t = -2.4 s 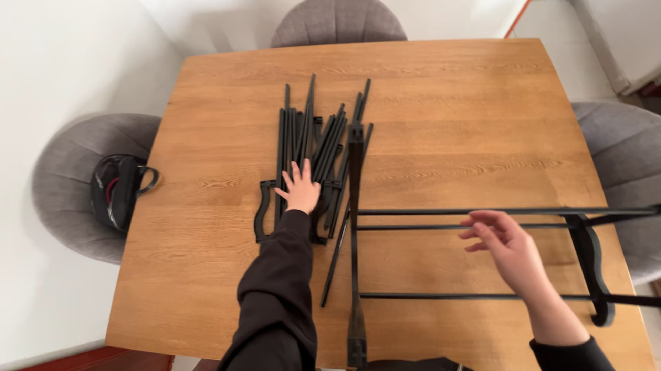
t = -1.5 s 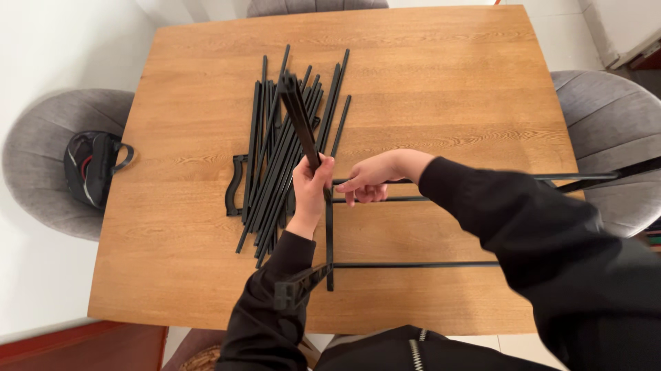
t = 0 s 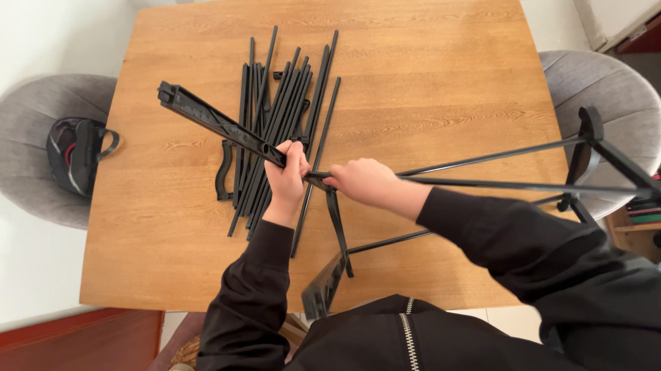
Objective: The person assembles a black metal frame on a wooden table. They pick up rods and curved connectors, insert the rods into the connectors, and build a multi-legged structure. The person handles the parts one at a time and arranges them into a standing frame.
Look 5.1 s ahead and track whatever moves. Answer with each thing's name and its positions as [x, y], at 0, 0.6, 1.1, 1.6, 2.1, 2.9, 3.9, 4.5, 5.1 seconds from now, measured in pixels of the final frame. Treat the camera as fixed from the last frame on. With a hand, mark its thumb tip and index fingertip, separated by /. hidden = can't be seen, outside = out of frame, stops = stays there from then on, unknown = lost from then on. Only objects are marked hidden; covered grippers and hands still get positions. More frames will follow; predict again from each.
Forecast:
black curved foot connector: [339, 229] [287, 226] [313, 227] stops
black curved foot connector: [580, 160] [588, 98] outside [495, 179] [412, 235] [415, 240] outside outside outside
black flat bar with holes: [238, 132] [219, 120] [261, 134] stops
black flat bar with holes: [325, 285] [231, 271] outside stops
black flat bar with holes: [625, 165] [656, 142] outside [585, 189] [513, 215] [538, 223] outside outside outside
black flat bar with holes: [585, 213] [577, 184] [658, 136] [567, 245] [526, 295] [514, 308] outside outside outside
thin black rod: [475, 184] [484, 164] [541, 121] hidden hidden [562, 90] [534, 137] outside [441, 177]
left hand: [300, 146]/[296, 168] [271, 148]/[264, 155] [228, 241]/[218, 236] [492, 226]/[487, 205] [493, 217]/[480, 209] [502, 229]/[474, 223] outside outside outside/[648, 140]
right hand: [326, 184]/[344, 184] [339, 182]/[354, 180] [412, 139]/[426, 129] unknown

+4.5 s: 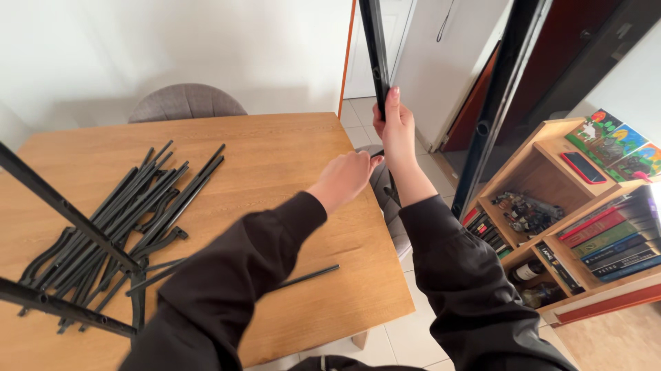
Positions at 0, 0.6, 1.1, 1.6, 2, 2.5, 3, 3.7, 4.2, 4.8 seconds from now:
black curved foot connector: [382, 232] [376, 229] [352, 217] [354, 213] [358, 250] [301, 259] [279, 239] [233, 237] [250, 250] [215, 328]
black flat bar with holes: [380, 77] [364, 93] [336, 116] [350, 119] [330, 126] [246, 165] [210, 177] [262, 148] [305, 149] [323, 113]
black flat bar with holes: [491, 113] [467, 116] [468, 127] [433, 214] [411, 185] [311, 140] [263, 145] [297, 128] [330, 167] [263, 203]
thin black rod: [376, 156] [231, 218] [289, 235] [259, 285] outside [17, 252] [124, 213] hidden hidden hidden
left hand: [379, 158]/[358, 173] [358, 173]/[345, 174] [333, 184]/[323, 200] [304, 213]/[291, 233] outside [1, 173]/[9, 168] [57, 165]/[61, 162] [135, 275]/[121, 253] [242, 245]/[236, 217] [234, 291]/[240, 289]
right hand: [398, 88]/[377, 118] [371, 106]/[359, 134] [350, 126]/[339, 156] [360, 123]/[345, 153] [340, 134]/[332, 166] [255, 157]/[257, 188] [224, 171]/[223, 202] [284, 93]/[275, 121] [313, 134]/[296, 150] [283, 99]/[281, 126]

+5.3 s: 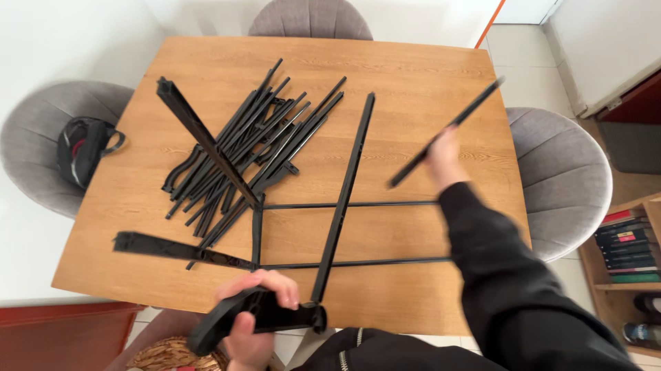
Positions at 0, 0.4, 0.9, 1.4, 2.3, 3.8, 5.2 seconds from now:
black curved foot connector: [257, 232] [257, 232] [257, 232] [257, 232] [257, 232] [251, 243] [329, 239]
black curved foot connector: [258, 312] [247, 264] [291, 218] [356, 187] [324, 214] [321, 133] [321, 133]
black flat bar with holes: [184, 250] [184, 250] [184, 250] [184, 250] [184, 250] [184, 250] [364, 156]
black flat bar with holes: [446, 132] [348, 157] [349, 147] stops
black flat bar with holes: [344, 196] [301, 105] [379, 150] [454, 178] [380, 161] [362, 150] [362, 150]
left hand: [243, 321]/[253, 277] [236, 284]/[243, 245] [271, 209]/[285, 185] [371, 228]/[383, 208] [327, 245]/[331, 244] [260, 279]/[245, 274] [355, 272]/[339, 245]
right hand: [456, 119]/[438, 131] [344, 151]/[340, 168] [394, 162]/[373, 169] [468, 166]/[446, 178] [378, 156]/[366, 164] [314, 262]/[307, 257] [353, 156]/[354, 150]

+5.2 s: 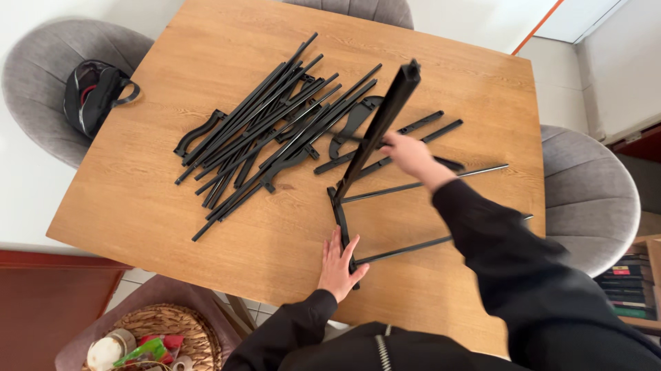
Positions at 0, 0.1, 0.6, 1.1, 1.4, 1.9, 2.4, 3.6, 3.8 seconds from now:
black curved foot connector: [343, 229] [340, 227] [349, 251] [354, 255] [348, 250] [339, 230] [340, 221] [231, 240] [202, 216]
black flat bar with holes: [377, 132] [377, 132] [385, 137] [409, 144] [436, 93] [399, 160] [376, 162] stops
black flat bar with holes: [398, 150] [355, 151] [324, 151] stops
thin black rod: [418, 184] [418, 184] [418, 184] [418, 184] [418, 184] [418, 184] [418, 184] [603, 237] [528, 184]
thin black rod: [434, 242] [434, 242] [434, 242] [434, 242] [434, 242] [434, 242] [434, 242] [374, 239] [388, 265]
left hand: [366, 267]/[354, 237] [365, 267]/[348, 233] [357, 208]/[335, 187] [351, 213]/[341, 192] [348, 211]/[339, 191] [353, 244]/[327, 223] [352, 236]/[337, 221] [221, 164]/[223, 179] [194, 152]/[199, 166]
right hand: [383, 149]/[385, 143] [368, 153]/[366, 146] [343, 171]/[343, 168] [348, 165]/[351, 179] [411, 86]/[410, 104] [404, 163]/[406, 157] [365, 169]/[367, 165] [501, 193]/[523, 197] [483, 167]/[479, 168]

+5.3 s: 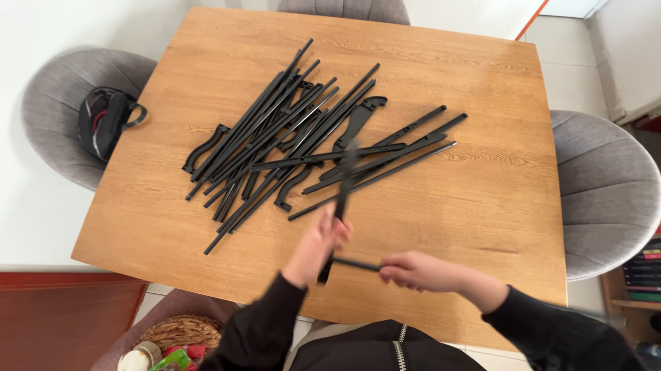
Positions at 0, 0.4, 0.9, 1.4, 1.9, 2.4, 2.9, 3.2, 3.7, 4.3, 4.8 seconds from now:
black curved foot connector: [341, 206] [371, 214] [256, 199] [372, 248] [351, 226] [330, 233] [330, 233] [330, 233] [352, 224] [360, 219] [314, 203]
thin black rod: [444, 279] [455, 318] [532, 273] [501, 188] [369, 139] [304, 113] stops
pile of black rods and connectors: [277, 134] [277, 134] [277, 134] [277, 134] [277, 134] [277, 134] [277, 134] [277, 134] [266, 129] [267, 134] [258, 134]
left hand: [340, 217]/[344, 209] [370, 245]/[362, 252] [285, 223]/[286, 218] [357, 268]/[344, 262] [349, 246]/[336, 235] [258, 214]/[268, 202] [318, 206]/[327, 166] [286, 180]/[328, 180] [279, 176]/[268, 155] [292, 193]/[284, 181] [331, 231]/[325, 205]
right hand: [380, 275]/[385, 287] [383, 283]/[396, 301] [447, 251]/[456, 250] [417, 193]/[426, 189] [320, 196]/[322, 187] [280, 172]/[272, 151] [351, 157]/[307, 151] [332, 205]/[336, 180] [356, 219]/[391, 204] [378, 216]/[371, 212] [340, 193]/[347, 187]

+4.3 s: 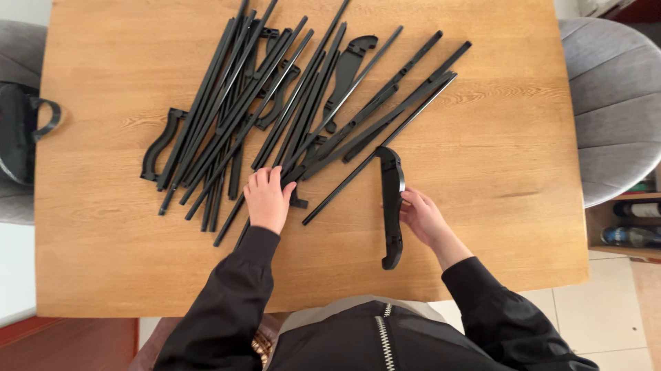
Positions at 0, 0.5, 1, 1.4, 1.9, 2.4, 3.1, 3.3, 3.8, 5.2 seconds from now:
black curved foot connector: [391, 206] [342, 203] [311, 197] [335, 196] [398, 224] [402, 230] [398, 226] [394, 219] [395, 215] [400, 219]
black curved foot connector: [345, 77] [345, 77] [346, 70] [369, 66] [485, 217] [492, 216] [489, 172] stops
black flat bar with holes: [408, 101] [408, 101] [408, 101] [408, 101] [408, 101] [408, 101] [408, 101] [402, 101] [407, 84] [508, 86]
left hand: [297, 183]/[283, 171] [361, 226]/[341, 192] [332, 226]/[313, 199] [347, 225]/[336, 201] [403, 240]/[385, 227] [404, 240]/[385, 233] [402, 229]/[382, 220] [400, 225]/[380, 217] [403, 223]/[382, 215] [401, 220]/[384, 210]
right hand: [404, 193]/[390, 187] [356, 174]/[360, 164] [328, 87]/[364, 72] [360, 80]/[375, 68] [479, 217]/[486, 220] [479, 221]/[495, 213] [378, 139]/[382, 132] [375, 131]/[387, 132] [393, 110]/[390, 114] [497, 136]/[478, 130]

